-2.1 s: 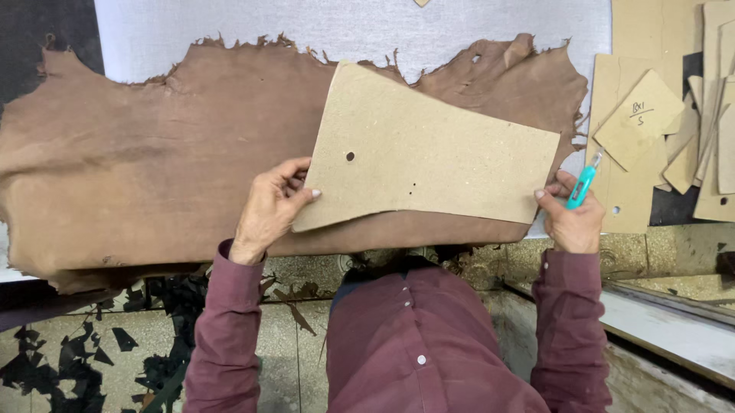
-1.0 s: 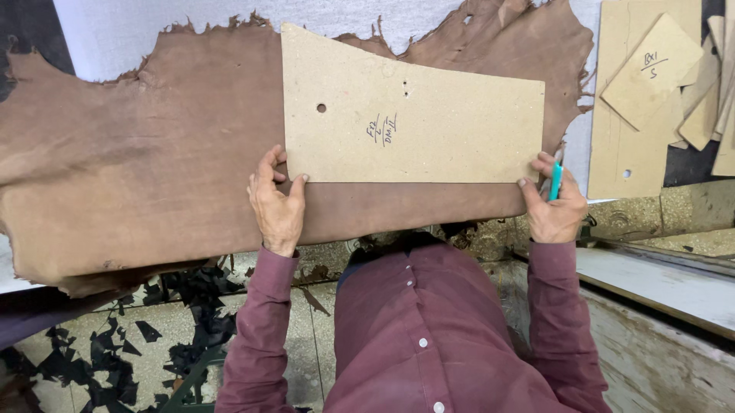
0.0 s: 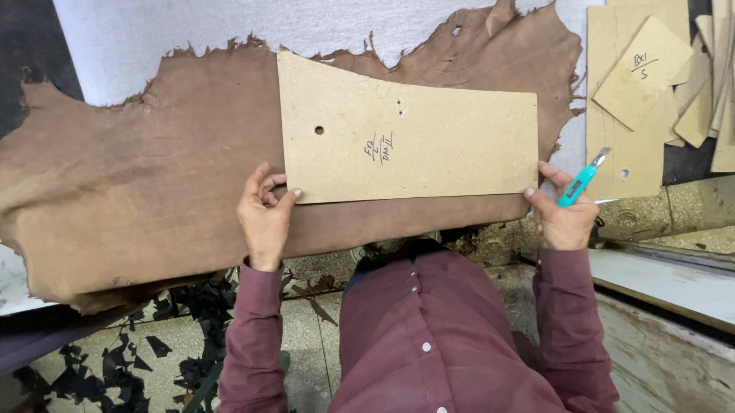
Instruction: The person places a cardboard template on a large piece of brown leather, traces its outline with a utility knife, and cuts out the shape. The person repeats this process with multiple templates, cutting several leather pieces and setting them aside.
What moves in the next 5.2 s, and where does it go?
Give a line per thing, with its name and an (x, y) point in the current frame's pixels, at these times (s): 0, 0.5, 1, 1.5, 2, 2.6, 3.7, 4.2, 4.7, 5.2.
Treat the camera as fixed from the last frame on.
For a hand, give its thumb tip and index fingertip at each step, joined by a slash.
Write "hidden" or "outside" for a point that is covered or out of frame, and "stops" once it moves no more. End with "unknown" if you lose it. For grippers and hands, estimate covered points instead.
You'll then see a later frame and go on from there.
large tapered cardboard template: (404, 138) (417, 150) (401, 144) (336, 147) (433, 114) (455, 95) (413, 132) (414, 137) (404, 137) (394, 139)
teal utility knife: (581, 181) (639, 130) (574, 166) (532, 130) (623, 94) (593, 145) hidden hidden (500, 256) (468, 275)
left hand: (297, 192)/(268, 162) (269, 111)/(276, 102) (298, 196)/(274, 164) (189, 154)/(192, 132) (176, 187)/(69, 192) (327, 182)/(303, 148) (305, 174)/(271, 148) (309, 193)/(279, 156) (304, 194)/(269, 156) (300, 197)/(266, 159)
right hand: (529, 191)/(543, 169) (576, 133)/(585, 119) (530, 179)/(544, 158) (483, 156)/(510, 101) (541, 88)/(557, 93) (553, 133)/(560, 140) (513, 194)/(524, 181) (516, 202)/(526, 190) (523, 208)/(533, 198) (461, 250)/(454, 243)

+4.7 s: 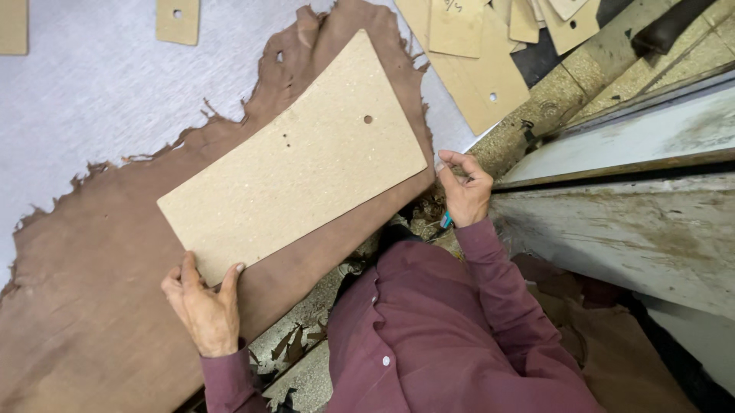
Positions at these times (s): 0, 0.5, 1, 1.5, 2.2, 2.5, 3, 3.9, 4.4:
large tapered cardboard template: (304, 164) (298, 169) (304, 166) (298, 167) (307, 165) (309, 165) (265, 196) (308, 164) (303, 168)
teal utility knife: (446, 218) (427, 252) (442, 176) (449, 188) (439, 174) (445, 166) (423, 279) (466, 163) (462, 176)
left hand: (243, 268)/(189, 254) (242, 273)/(189, 258) (242, 272)/(191, 262) (231, 280)/(183, 267) (239, 275)/(212, 263) (241, 273)/(216, 245) (239, 273)/(220, 246) (240, 275)/(219, 248) (237, 274)/(202, 255)
right hand: (439, 166)/(442, 153) (408, 235)/(399, 231) (420, 175)/(424, 154) (430, 176)/(427, 165) (416, 174)/(423, 148) (414, 174)/(429, 145) (381, 286)/(372, 266) (432, 168)/(429, 149) (430, 172)/(429, 158)

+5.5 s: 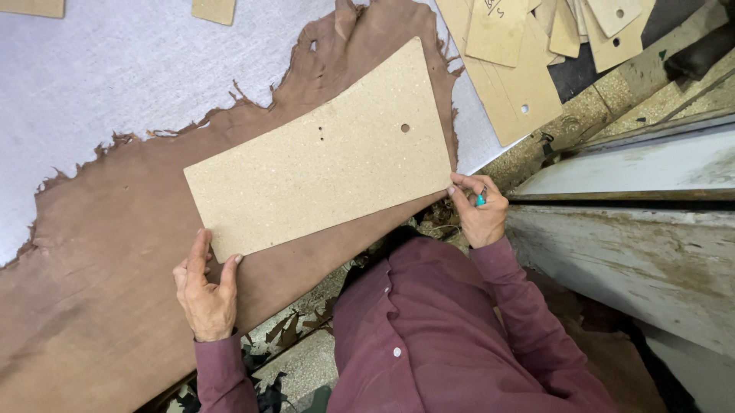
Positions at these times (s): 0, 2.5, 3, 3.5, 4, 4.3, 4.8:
teal utility knife: (481, 198) hidden hidden hidden (463, 75) (428, 7) (343, 37)
left hand: (239, 259)/(202, 232) (113, 284)/(38, 314) (38, 270)/outside (47, 231)/outside (108, 180)/(43, 180) (75, 184)/(67, 202) (70, 192)/(65, 214)

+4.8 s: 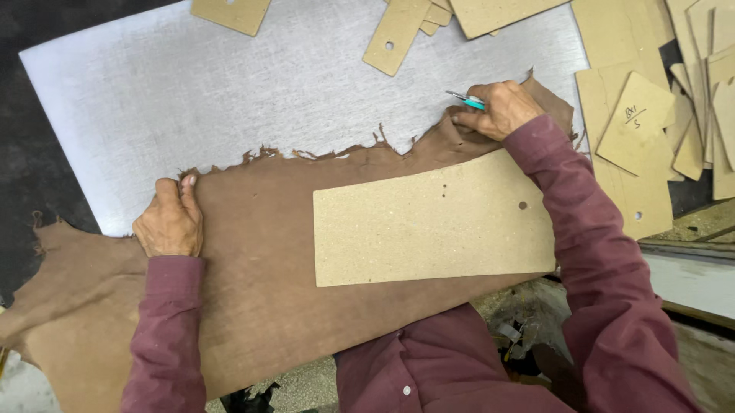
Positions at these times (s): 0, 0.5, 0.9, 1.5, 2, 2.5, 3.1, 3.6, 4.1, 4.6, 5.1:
large tapered cardboard template: (442, 224) (442, 224) (442, 224) (390, 194) (376, 200) (382, 197) (327, 258) (382, 203) (389, 203) stops
teal utility knife: (471, 102) (433, 76) (413, 75) (538, 243) (506, 242) (515, 231) (454, 387) (508, 250) (508, 248) (476, 246) (417, 261)
large brown leather hide: (293, 258) (263, 261) (254, 267) (257, 265) (257, 265) (257, 265) (257, 265) (257, 265) (257, 265) (260, 262) (256, 252)
left hand: (190, 178)/(177, 196) (129, 207)/(117, 221) (130, 221)/(104, 229) (335, 264)/(302, 228) (327, 268)/(286, 233) (333, 265)/(292, 231) (336, 265)/(298, 228) (329, 269)/(288, 234) (209, 305)/(141, 307) (233, 342)/(214, 366) (230, 337)/(185, 339)
right hand: (454, 113)/(473, 107) (417, 71)/(428, 69) (400, 76)/(408, 58) (523, 233)/(536, 219) (498, 237)/(504, 217) (490, 233)/(505, 212) (424, 392)/(405, 370) (495, 244)/(499, 222) (495, 243)/(504, 218) (472, 249)/(468, 233) (419, 266)/(412, 253)

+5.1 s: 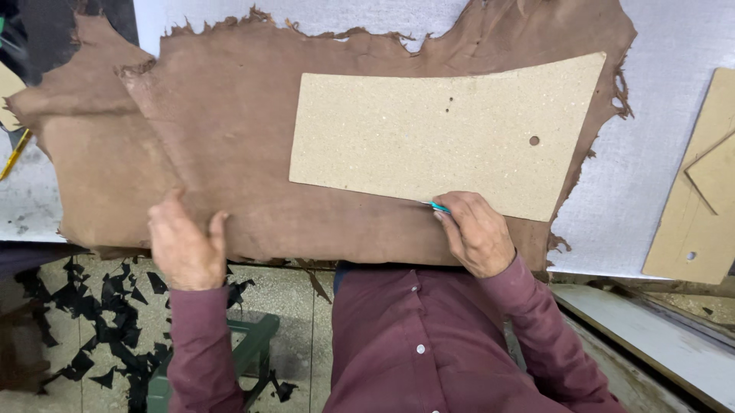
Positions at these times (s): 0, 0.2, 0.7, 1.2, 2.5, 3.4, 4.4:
teal utility knife: (438, 208) (361, 195) (304, 185) (389, 200) (583, 188) (554, 162) (421, 104)
left hand: (230, 208)/(188, 190) (313, 189)/(312, 154) (321, 175)/(379, 115) (338, 158)/(377, 118) (505, 171)/(548, 98) (505, 175)/(550, 79) (384, 170)/(336, 108)
right hand: (438, 214)/(437, 197) (378, 204)/(371, 187) (326, 206)/(308, 178) (412, 220)/(399, 196) (574, 182)/(591, 170) (551, 188)/(564, 160) (426, 111)/(428, 96)

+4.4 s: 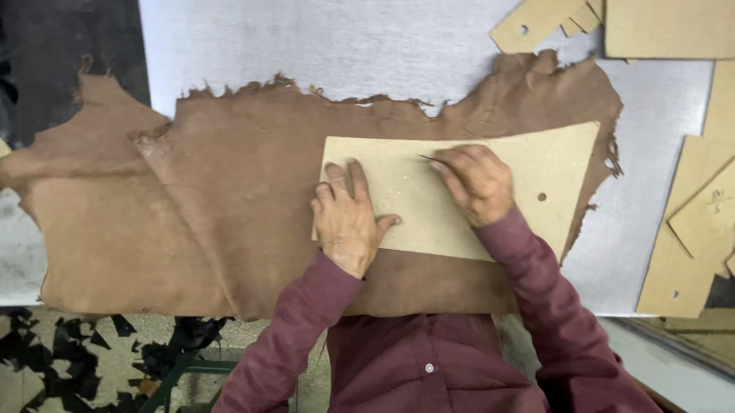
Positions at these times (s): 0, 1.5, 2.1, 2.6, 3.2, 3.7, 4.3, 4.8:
teal utility knife: (436, 162) (621, 135) (631, 129) (456, 251) (348, 187) (329, 193) (320, 257) (482, 276)
large brown leather hide: (304, 201) (304, 201) (304, 201) (304, 201) (304, 201) (304, 201) (304, 201) (285, 196)
left hand: (395, 218)/(348, 160) (355, 250)/(309, 186) (358, 234)/(314, 170) (352, 168)/(369, 149) (407, 161)/(454, 176) (398, 158)/(451, 171) (400, 152)/(444, 162) (368, 115)/(370, 79)
right hand: (440, 168)/(444, 156) (553, 153)/(540, 138) (629, 139)/(635, 129) (452, 256)/(462, 235) (328, 187)/(337, 174) (321, 238)/(334, 199) (315, 296)/(325, 260) (468, 252)/(494, 235)

